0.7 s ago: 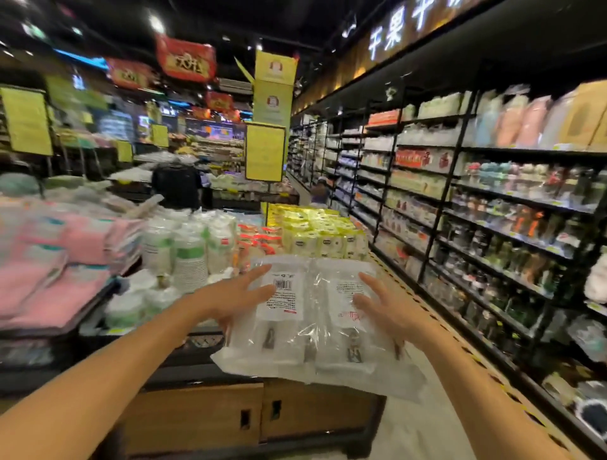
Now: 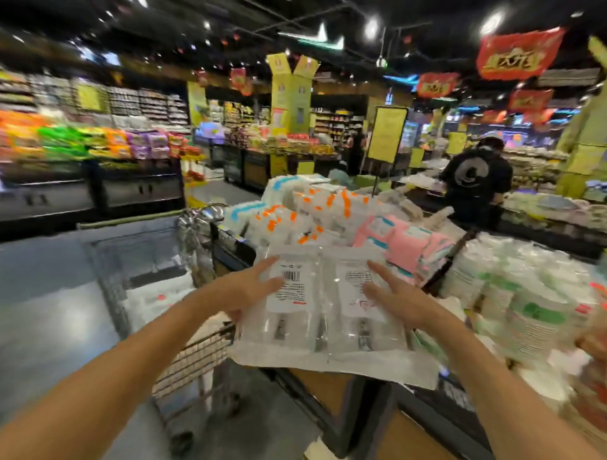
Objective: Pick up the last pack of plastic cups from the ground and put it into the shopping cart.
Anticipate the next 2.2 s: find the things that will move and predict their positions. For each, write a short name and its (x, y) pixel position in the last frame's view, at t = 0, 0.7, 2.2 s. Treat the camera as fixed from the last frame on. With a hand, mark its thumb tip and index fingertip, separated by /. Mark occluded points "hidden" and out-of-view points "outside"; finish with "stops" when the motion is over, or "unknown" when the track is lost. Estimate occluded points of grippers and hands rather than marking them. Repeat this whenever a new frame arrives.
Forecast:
clear pack of plastic cups: (323, 313) (183, 260) (177, 295)
left hand: (286, 275)/(276, 253) (154, 244)/(138, 238) (156, 296)/(142, 289)
right hand: (363, 282)/(367, 260) (205, 237)/(204, 226) (189, 281)/(190, 272)

